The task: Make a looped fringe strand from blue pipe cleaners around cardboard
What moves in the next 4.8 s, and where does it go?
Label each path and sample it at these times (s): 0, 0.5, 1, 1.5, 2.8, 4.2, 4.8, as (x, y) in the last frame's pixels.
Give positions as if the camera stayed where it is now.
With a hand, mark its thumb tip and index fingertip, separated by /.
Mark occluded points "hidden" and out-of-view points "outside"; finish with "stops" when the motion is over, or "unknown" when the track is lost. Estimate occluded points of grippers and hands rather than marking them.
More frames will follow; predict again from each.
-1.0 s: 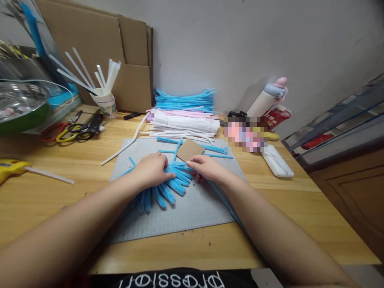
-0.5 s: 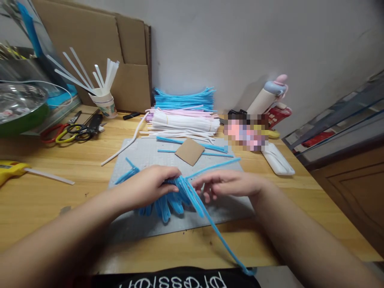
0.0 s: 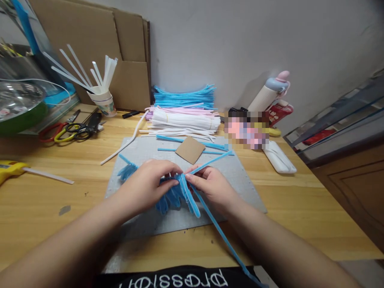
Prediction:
blue looped pipe cleaner fringe: (167, 197) (168, 197) (166, 203) (164, 203) (162, 207) (160, 217) (161, 219)
left hand: (175, 180)/(181, 178) (181, 176)/(179, 180) (181, 181)/(177, 187) (176, 179)/(174, 184) (177, 178)/(175, 184) (175, 190)/(177, 195) (178, 192)/(180, 195)
right hand: (184, 175)/(184, 176) (184, 173)/(184, 174) (181, 175)/(181, 176) (179, 185)/(180, 171) (180, 179)/(181, 177) (179, 178)/(184, 183) (182, 178)/(188, 184)

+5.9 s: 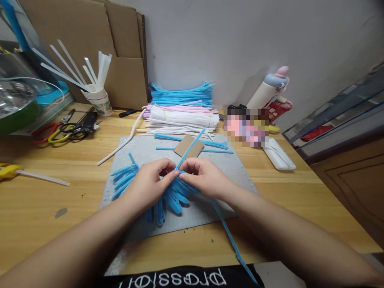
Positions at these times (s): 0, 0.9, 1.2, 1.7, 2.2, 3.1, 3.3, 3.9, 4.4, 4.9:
blue looped pipe cleaner fringe: (161, 200) (142, 197) (143, 196) (145, 194) (146, 196) (144, 194) (144, 194) (140, 199) (140, 193) (142, 190)
small brown cardboard square: (188, 147) (188, 147) (188, 149) (195, 158) (189, 173) (187, 172) (187, 172) (184, 176) (181, 166) (179, 156)
left hand: (178, 172)/(176, 174) (162, 168)/(161, 171) (164, 166)/(162, 171) (167, 166)/(165, 168) (169, 168)/(168, 170) (169, 166)/(169, 168) (168, 168)/(169, 167) (168, 178)/(167, 178) (165, 169)/(160, 173) (164, 162)/(159, 166)

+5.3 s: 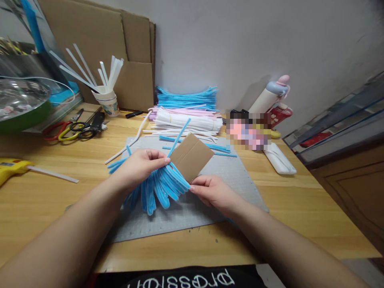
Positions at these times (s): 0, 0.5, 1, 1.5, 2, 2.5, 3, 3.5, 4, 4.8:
blue looped pipe cleaner fringe: (152, 188) (150, 188) (150, 189) (151, 191) (155, 213) (149, 214) (149, 209) (148, 194) (147, 192) (149, 188)
small brown cardboard square: (191, 158) (189, 157) (191, 159) (192, 164) (206, 215) (193, 202) (194, 199) (192, 194) (191, 194) (192, 190)
left hand: (175, 161)/(168, 165) (173, 161)/(165, 166) (172, 162)/(163, 167) (172, 165)/(164, 169) (179, 203)/(178, 209) (175, 193)/(173, 200) (178, 190)/(173, 194) (179, 181)/(179, 176) (177, 180)/(178, 178) (176, 176)/(177, 173)
right hand: (187, 188)/(189, 193) (190, 188)/(188, 194) (190, 189)/(190, 195) (188, 194)/(190, 202) (181, 199)/(187, 199) (180, 194)/(184, 190) (181, 191)/(186, 187) (182, 180)/(186, 179) (186, 178)/(183, 178) (187, 175)/(189, 167)

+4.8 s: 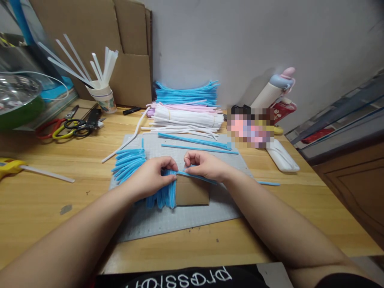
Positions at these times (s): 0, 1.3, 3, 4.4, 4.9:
blue looped pipe cleaner fringe: (146, 189) (155, 194) (150, 168) (152, 179) (150, 181)
small brown cardboard square: (192, 190) (196, 203) (177, 136) (193, 155) (190, 157)
left hand: (175, 176)/(176, 173) (182, 184)/(179, 180) (157, 141)/(153, 144) (167, 154)/(160, 156) (163, 155)/(157, 157)
right hand: (187, 175)/(189, 166) (198, 181)/(198, 181) (185, 167)/(188, 161) (187, 184)/(180, 188) (185, 193)/(178, 202)

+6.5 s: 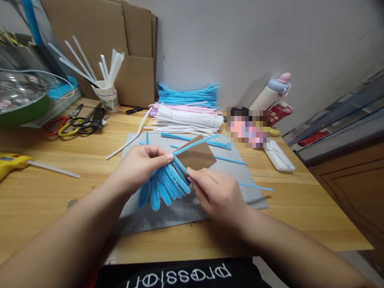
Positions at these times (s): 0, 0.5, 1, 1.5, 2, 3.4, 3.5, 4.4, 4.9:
blue looped pipe cleaner fringe: (160, 182) (155, 174) (160, 205) (157, 198) (159, 181) (158, 186) (156, 201) (127, 195) (133, 198)
small brown cardboard square: (195, 157) (190, 146) (211, 202) (192, 186) (194, 150) (207, 166) (212, 202) (189, 171) (187, 172)
left hand: (177, 157)/(171, 161) (167, 147)/(162, 152) (186, 188)/(179, 192) (182, 176)/(176, 183) (174, 154)/(168, 158) (173, 155)/(169, 161) (180, 175)/(176, 181) (178, 187)/(180, 188) (188, 207)/(197, 194)
right hand: (195, 182)/(185, 173) (193, 181)/(193, 187) unknown

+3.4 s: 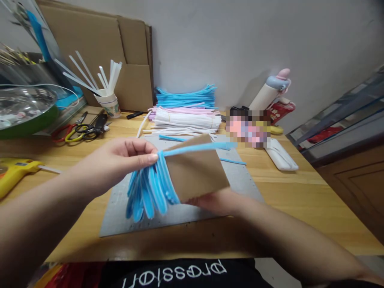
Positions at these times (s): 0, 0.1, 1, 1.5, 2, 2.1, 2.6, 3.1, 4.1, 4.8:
blue looped pipe cleaner fringe: (146, 188) (144, 201) (122, 196) (129, 199) (132, 228) (124, 215) (134, 197) stops
small brown cardboard square: (194, 168) (197, 203) (183, 173) (182, 173) (184, 175) (185, 171) (185, 169) (187, 173) (185, 168) (184, 168)
single blue pipe cleaner: (223, 159) (223, 159) (223, 159) (223, 159) (223, 159) (223, 159) (223, 159) (209, 153) (216, 182) (216, 182)
left hand: (159, 159)/(157, 164) (165, 177)/(162, 183) (170, 188)/(173, 189) (179, 208)/(189, 195) (136, 228)/(147, 217) (174, 183)/(184, 178) (183, 184)/(181, 187) (181, 184)/(186, 185) (181, 176)/(182, 176) (180, 178)/(181, 182)
right hand: (180, 200)/(182, 193) (183, 217)/(189, 207) (180, 174)/(177, 178) (183, 174)/(177, 173) (182, 181)/(176, 176) (183, 182)/(178, 177) (183, 190)/(190, 190) (191, 145)/(188, 146) (185, 176)/(182, 180) (184, 173)/(187, 180)

